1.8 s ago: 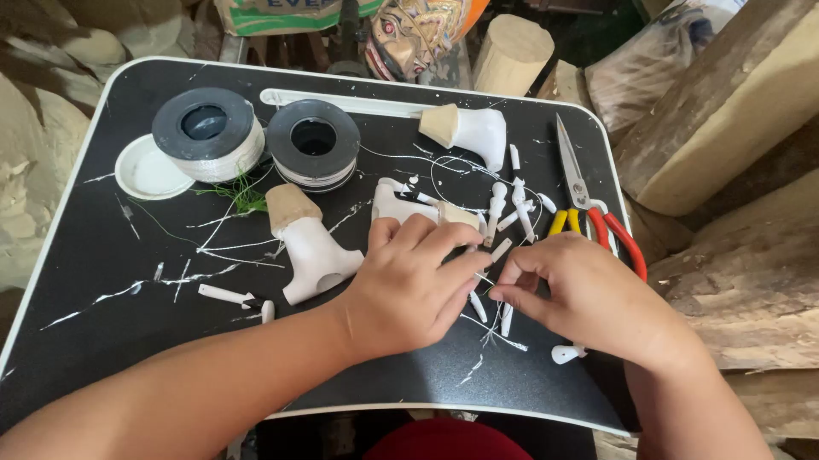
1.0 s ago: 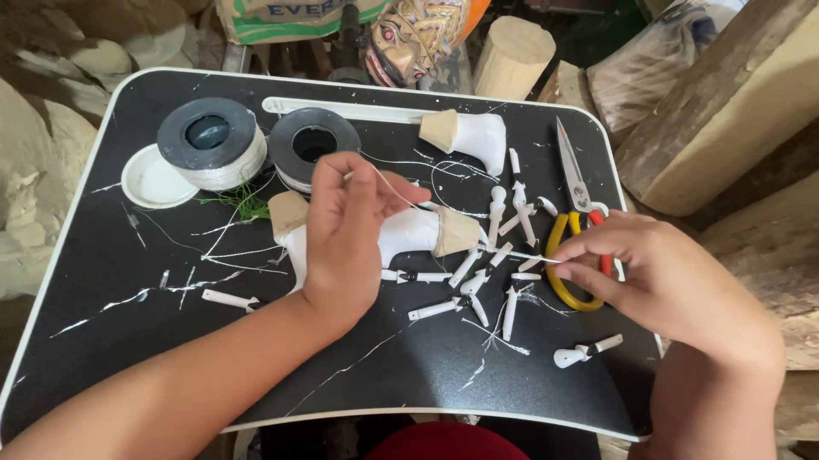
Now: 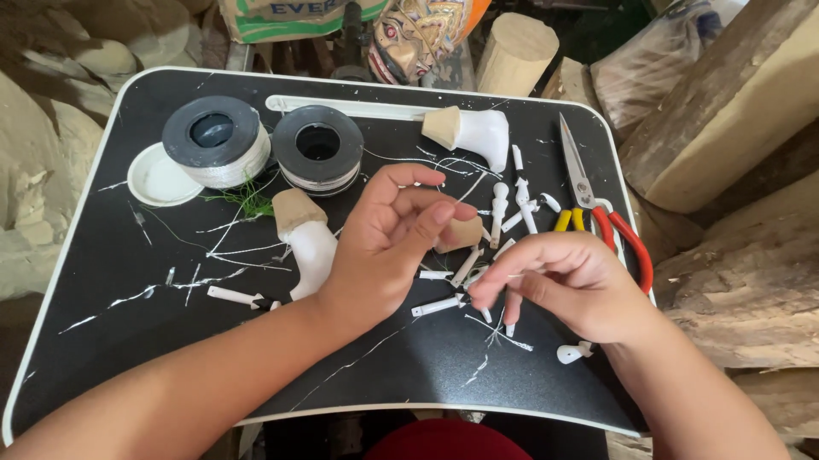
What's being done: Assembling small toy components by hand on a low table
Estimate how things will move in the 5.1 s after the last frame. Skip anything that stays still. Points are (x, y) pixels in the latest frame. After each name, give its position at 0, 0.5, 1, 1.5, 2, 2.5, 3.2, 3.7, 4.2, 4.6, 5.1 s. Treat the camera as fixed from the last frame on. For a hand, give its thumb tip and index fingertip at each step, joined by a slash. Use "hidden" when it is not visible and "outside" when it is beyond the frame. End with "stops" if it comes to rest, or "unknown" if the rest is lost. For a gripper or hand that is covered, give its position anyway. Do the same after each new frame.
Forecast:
white puppet torso with wooden base: (450, 233) (450, 233) (450, 233) (450, 233) (441, 227) (448, 223) (450, 224) (434, 252) (434, 245) (443, 234) (444, 233)
jointed white puppet arm: (465, 268) (465, 268) (465, 268) (465, 268) (465, 268) (473, 260) (449, 248) (454, 256) (453, 247) (450, 252) (467, 261)
length of white string: (493, 284) (491, 244) (491, 254) (555, 242) (554, 244) (556, 260) (538, 285) (546, 261) (547, 230) (545, 235) (550, 243)
left hand: (445, 211)/(442, 186) (471, 242)/(471, 211) (471, 253)/(480, 188) (408, 248)/(461, 223) (450, 248)/(430, 268) (434, 234)/(432, 253) (440, 219)/(439, 223) (435, 208)/(441, 223) (424, 203)/(426, 222) (422, 252)/(420, 235) (448, 251)/(451, 273)
right hand: (507, 277)/(486, 285) (506, 265)/(499, 220) (499, 268)/(496, 249) (552, 219)/(552, 217) (547, 225)/(549, 224) (562, 223)/(564, 222) (570, 227)/(555, 235) (627, 187)/(618, 196) (674, 158)/(672, 170) (647, 164)/(645, 169) (640, 167)/(640, 176)

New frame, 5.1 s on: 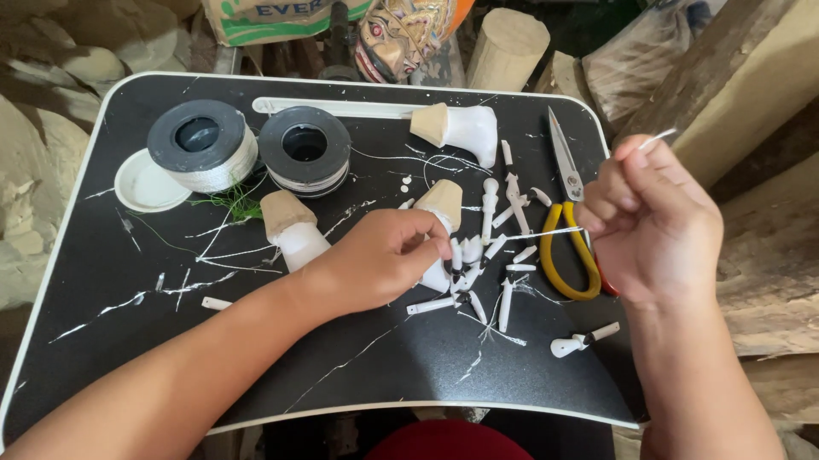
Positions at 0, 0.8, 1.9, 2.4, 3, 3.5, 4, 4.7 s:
jointed white puppet arm: (458, 254) (488, 267) (487, 242) (484, 255) (478, 238) (498, 239) (516, 253) (517, 259)
length of white string: (540, 234) (536, 258) (508, 250) (502, 254) (502, 243) (472, 255) (470, 259) (536, 190)
left hand: (439, 246)/(444, 268) (456, 279)/(474, 285) (467, 254)/(470, 262) (454, 265)/(453, 279) (468, 267)/(462, 281) (455, 263)/(458, 269) (449, 258)/(451, 258) (480, 291)/(479, 287)
right hand: (628, 155)/(627, 164) (596, 174)/(587, 181) (488, 268)/(476, 262) (487, 280)/(468, 267) (498, 262)/(480, 249) (491, 262)/(483, 264) (471, 266)/(479, 259) (583, 220)/(532, 170)

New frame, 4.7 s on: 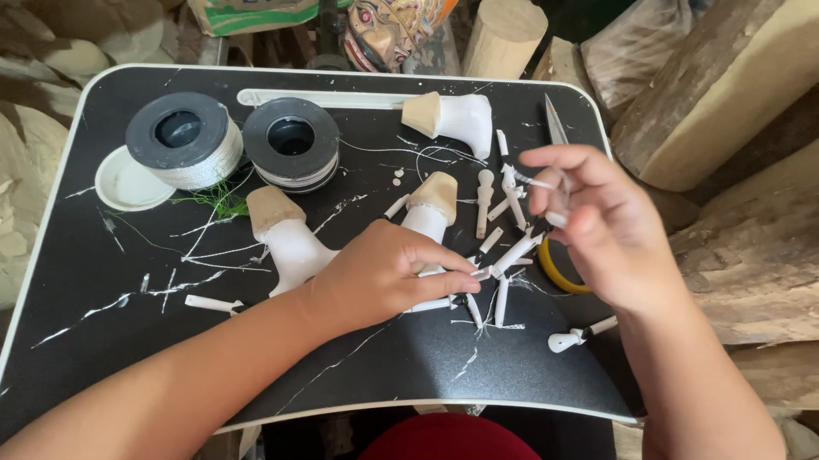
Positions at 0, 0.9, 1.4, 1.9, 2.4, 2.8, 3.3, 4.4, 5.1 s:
jointed white puppet arm: (512, 254) (467, 260) (485, 273) (483, 224) (485, 222) (488, 222) (484, 233) (477, 233) (474, 228)
length of white string: (531, 183) (493, 232) (472, 240) (470, 248) (465, 253) (467, 246) (463, 249) (457, 244) (454, 239)
left hand: (474, 288)/(473, 283) (450, 263)/(444, 271) (449, 245)/(454, 252) (449, 262)/(447, 268) (440, 248)/(423, 265) (441, 243)/(410, 264) (444, 244)/(420, 265) (438, 234)/(409, 245) (433, 230)/(418, 239)
right hand: (580, 215)/(526, 161) (491, 269)/(479, 239) (492, 271)/(492, 273) (483, 240)/(468, 235) (474, 246)/(466, 239) (478, 245)/(470, 236) (476, 255)/(466, 237) (465, 256)/(472, 259) (462, 248)/(470, 257)

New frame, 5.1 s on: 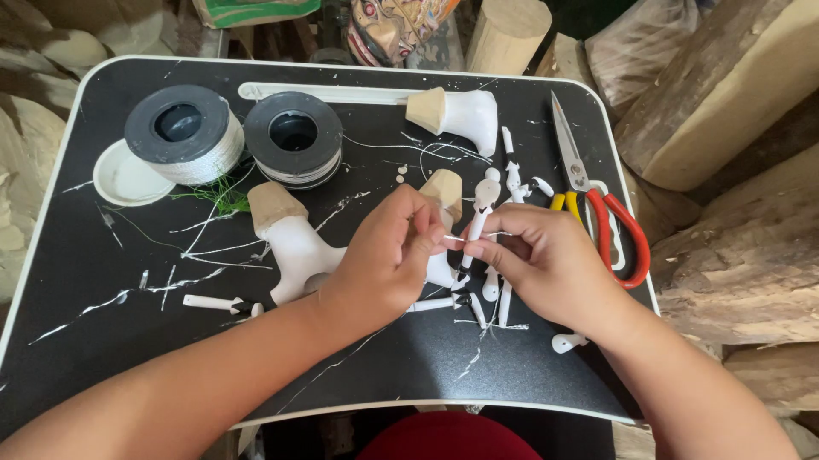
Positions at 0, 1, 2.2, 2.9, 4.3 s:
white puppet torso with wooden base: (439, 217) (439, 204) (426, 240) (437, 233) (421, 236)
left hand: (434, 229)/(419, 238) (431, 248)/(436, 256) (414, 192)/(414, 180) (418, 233)/(423, 230) (322, 188)/(376, 168)
right hand: (464, 247)/(472, 257) (460, 256)/(464, 253) (470, 225)/(480, 237) (468, 228)/(480, 240) (476, 234)/(474, 239)

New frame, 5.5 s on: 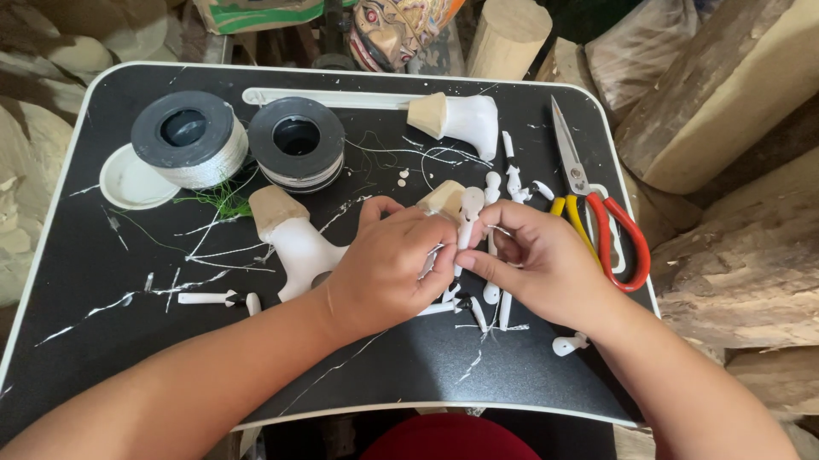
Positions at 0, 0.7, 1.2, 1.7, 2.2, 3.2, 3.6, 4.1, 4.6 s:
white puppet torso with wooden base: (436, 211) (430, 238) (440, 214) (439, 213) (440, 214) (438, 210) (434, 208) stops
length of white string: (493, 231) (458, 243) (496, 224) (496, 229) (492, 244) (487, 251) (470, 247) (472, 250) (471, 254)
left hand: (450, 247)/(450, 247) (437, 230)/(448, 221) (460, 255)/(463, 241) (452, 248)/(463, 251) (456, 254)/(466, 248) (461, 253)/(450, 271) (455, 250)/(445, 265) (453, 251)/(435, 271) (453, 254)/(441, 269)
right hand: (459, 265)/(466, 247) (467, 252)/(467, 231) (469, 253)/(486, 216) (473, 250)/(485, 218) (474, 252)/(497, 219) (475, 256)/(491, 233) (476, 251)/(489, 238) (488, 252)/(482, 256) (487, 260)/(480, 261)

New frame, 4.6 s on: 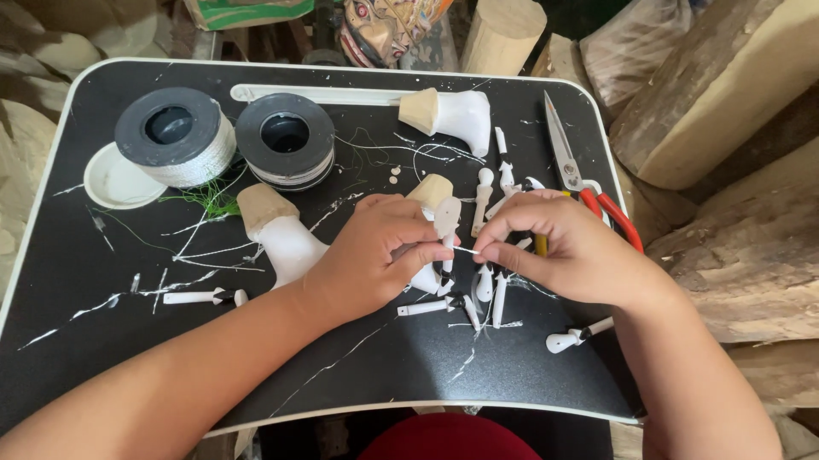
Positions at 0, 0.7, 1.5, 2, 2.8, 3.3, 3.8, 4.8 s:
jointed white puppet arm: (448, 231) (450, 236) (448, 242) (454, 241) (455, 239) (456, 242) (456, 245) (456, 249)
length of white string: (466, 250) (466, 253) (469, 266) (465, 271) (463, 260) (467, 256) (484, 266) (543, 245)
left hand: (448, 250)/(436, 266) (449, 252)/(449, 264) (441, 256)/(449, 267) (451, 258)/(446, 252) (451, 257)/(448, 250) (450, 257)/(451, 248) (448, 256)/(451, 250) (449, 264)/(447, 255)
right hand: (482, 256)/(475, 257) (470, 265)/(482, 262) (523, 243)/(506, 280) (467, 276)/(471, 268) (468, 268)/(466, 267) (474, 256)/(471, 259) (488, 277)/(498, 274) (547, 205)/(518, 158)

